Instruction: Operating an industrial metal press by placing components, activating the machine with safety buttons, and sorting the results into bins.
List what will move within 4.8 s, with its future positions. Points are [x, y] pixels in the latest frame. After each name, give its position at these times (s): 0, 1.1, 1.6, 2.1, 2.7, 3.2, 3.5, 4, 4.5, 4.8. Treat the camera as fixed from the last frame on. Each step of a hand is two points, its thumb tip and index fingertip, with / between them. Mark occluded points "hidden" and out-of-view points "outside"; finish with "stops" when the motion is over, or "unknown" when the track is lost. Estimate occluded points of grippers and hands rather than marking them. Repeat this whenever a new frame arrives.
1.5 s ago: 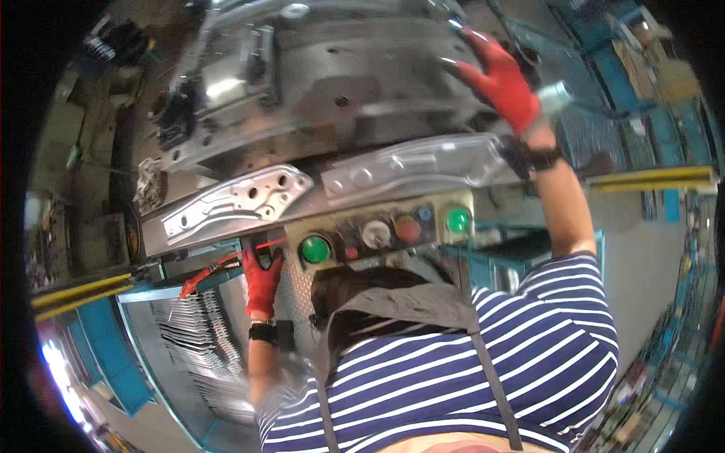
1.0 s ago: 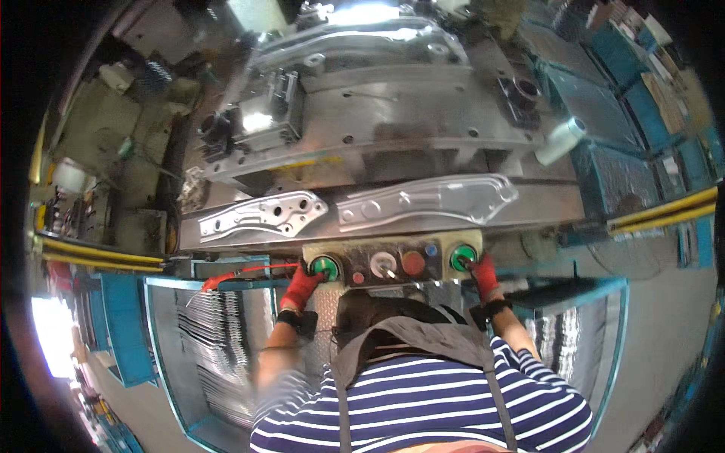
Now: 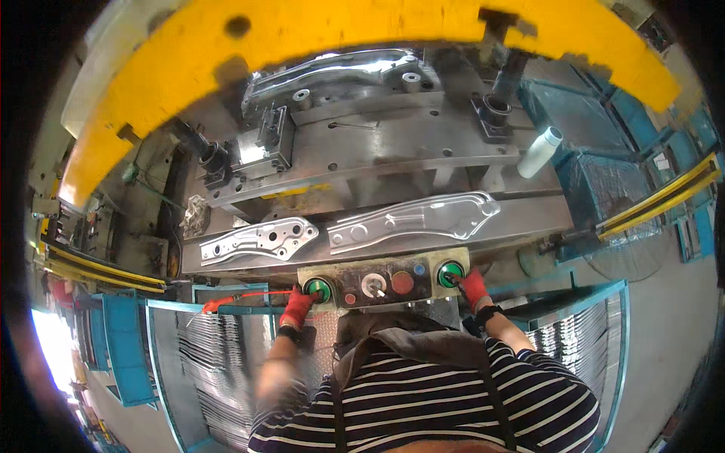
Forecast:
curved stamped metal bracket: [416, 219] [419, 222] [415, 221] [423, 215] [404, 222] [409, 235] [406, 244] [400, 241] [417, 239] [426, 146]
left hand: [313, 294]/[299, 283] [322, 297]/[302, 278] [362, 254]/[353, 214] [363, 239]/[368, 205] [359, 231]/[366, 211] [368, 249]/[367, 210] [367, 253]/[366, 211] [367, 245]/[366, 206] [366, 255]/[355, 214] [327, 264]/[307, 233]
right hand: [451, 275]/[464, 266] [413, 237]/[396, 206] [413, 232]/[401, 207] [413, 230]/[407, 219] [399, 171]/[398, 164] [436, 146]/[421, 141] [414, 162]/[415, 155] [400, 266]/[403, 223] [421, 267]/[420, 223] [452, 188]/[444, 140]

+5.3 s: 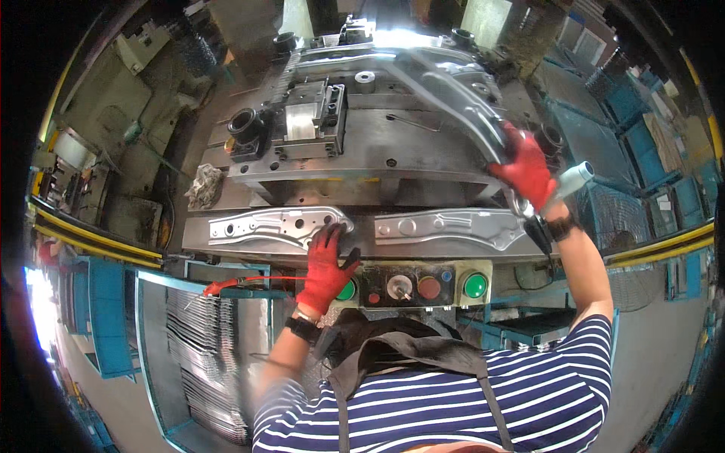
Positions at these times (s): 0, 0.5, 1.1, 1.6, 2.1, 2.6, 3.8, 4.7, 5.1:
curved stamped metal bracket: [360, 57] [360, 57] [360, 57] [360, 57] hidden hidden [391, 57] [313, 190] [277, 227]
curved stamped metal bracket: [476, 113] [517, 156] [514, 161] [515, 148] [518, 160] [511, 161] [529, 204] [513, 207] [504, 201]
left hand: [358, 260]/[342, 226] [513, 252]/[506, 178] [524, 236]/[508, 180] [527, 239]/[511, 181] [528, 244]/[512, 190] [510, 235]/[500, 182] [386, 62]/[394, 43] [284, 185]/[300, 145] [266, 233]/[273, 204]
right hand: [490, 165]/[503, 124] [519, 133]/[503, 126] [520, 137]/[503, 126] [522, 126]/[509, 117] [522, 144]/[518, 123] [518, 139]/[503, 129] [535, 215]/[515, 217] [524, 222]/[505, 224] [511, 222]/[500, 215]

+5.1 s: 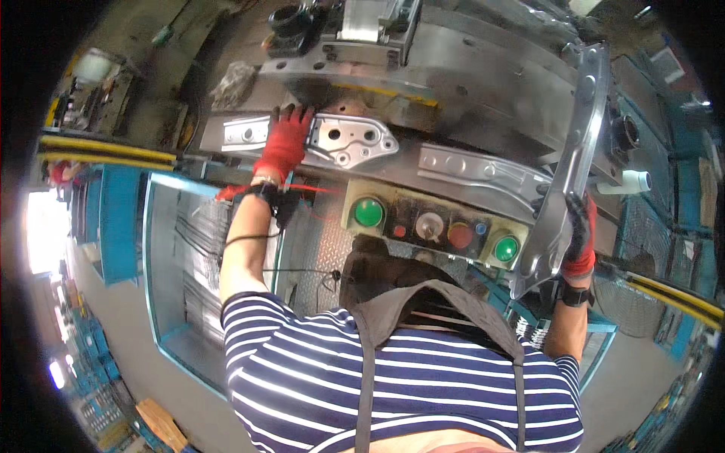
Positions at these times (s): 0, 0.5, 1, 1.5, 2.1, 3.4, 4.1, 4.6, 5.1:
curved stamped metal bracket: [570, 176] outside outside outside stops
left hand: [295, 139]/[309, 109] [297, 149]/[291, 110] [300, 182]/[293, 154] [351, 216]/[342, 185] [353, 206]/[348, 178] [370, 207]/[347, 175] [371, 208]/[342, 173] [360, 214]/[343, 188] [402, 218]/[389, 199]
right hand: [571, 201]/[559, 188] [561, 52]/[564, 13] [507, 5]/outside [509, 21]/outside [506, 261]/[513, 249] [503, 242]/[509, 236] [505, 240]/[512, 234] [514, 232]/[531, 213] [494, 193]/[493, 154]

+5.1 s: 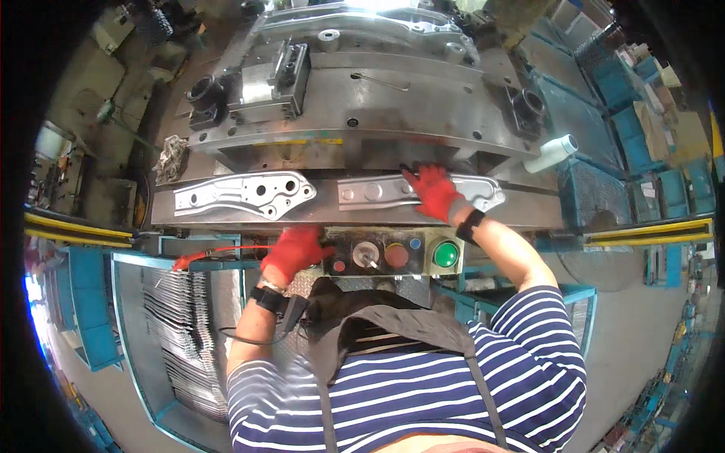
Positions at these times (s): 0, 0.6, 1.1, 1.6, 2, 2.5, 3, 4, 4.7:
curved stamped metal bracket: [357, 23] [357, 23] [357, 23] [351, 15] [364, 12] [295, 86] [240, 191] [244, 187] [244, 187]
curved stamped metal bracket: [421, 189] [474, 126] [475, 107] [480, 109] [486, 108] [490, 111] [493, 99] [351, 7] [371, 18]
left hand: [335, 253]/[321, 239] [483, 221]/[464, 148] [492, 196]/[472, 148] [384, 19]/[383, 2] [385, 19]/outside [326, 84]/[345, 48] [256, 185]/[266, 163] [261, 220]/[237, 178] [297, 266]/[276, 245]
right hand: [421, 207]/[409, 172] [483, 82]/[466, 84] [481, 78]/[463, 75] [487, 83]/[472, 85] [485, 85]/[477, 88] [493, 76]/[478, 75] [493, 79]/[480, 76] [398, 25]/[376, 4] [394, 58]/[378, 30]

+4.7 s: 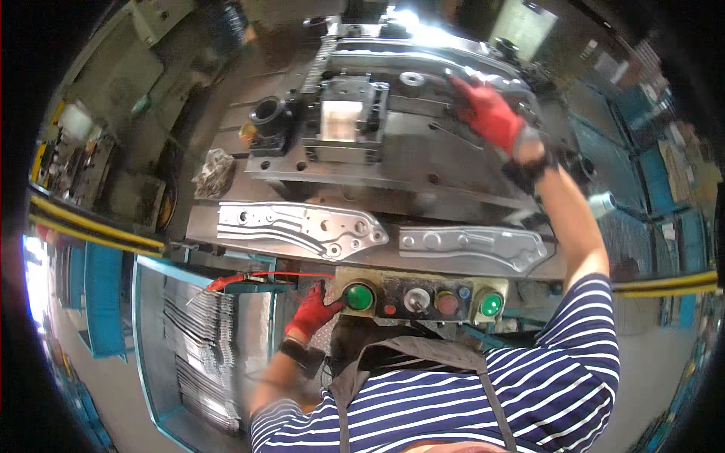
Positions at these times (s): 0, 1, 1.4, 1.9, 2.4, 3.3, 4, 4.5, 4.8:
curved stamped metal bracket: [476, 242] [476, 242] [476, 242] [476, 242] [465, 235] [552, 179] [537, 169] [537, 165] [534, 170]
left hand: [343, 305]/[320, 281] [358, 292]/[336, 282] [357, 294]/[331, 281] [356, 295]/[334, 284] [361, 299]/[330, 275] [559, 269]/[544, 200] [494, 131]/[482, 76] [435, 68]/[435, 52] [433, 58]/[449, 32]
right hand: [463, 110]/[450, 80] [488, 294]/[494, 287] [486, 294]/[496, 285] [496, 292]/[507, 277] [468, 251]/[460, 214] [545, 126]/[529, 121] [539, 140]/[530, 130] [537, 151]/[530, 139] [538, 134]/[525, 131]

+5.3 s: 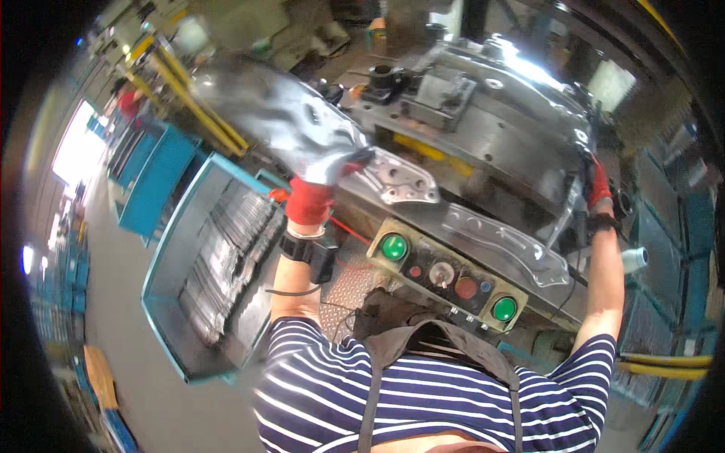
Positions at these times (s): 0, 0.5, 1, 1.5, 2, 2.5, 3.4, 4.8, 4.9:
curved stamped metal bracket: [289, 119] [295, 166] [286, 174] [272, 199] [285, 208] [278, 199] [368, 165] [376, 178] [376, 178]
curved stamped metal bracket: [575, 187] [584, 225] [524, 221] [510, 220] [512, 226] [512, 225] [534, 244] [509, 74] [511, 74]
left hand: [346, 167]/[333, 131] [273, 202]/[282, 179] [255, 200]/[264, 183] [245, 219]/[262, 172] [257, 228]/[266, 205] [273, 221]/[278, 210] [362, 171]/[386, 144] [367, 229]/[355, 201] [370, 229]/[360, 199]
right hand: [594, 158]/[585, 150] [577, 219]/[590, 198] [509, 230]/[518, 195] [495, 233]/[497, 197] [495, 241]/[499, 206] [495, 239]/[502, 205] [517, 254]/[535, 222] [522, 89]/[511, 74] [522, 86]/[512, 73]

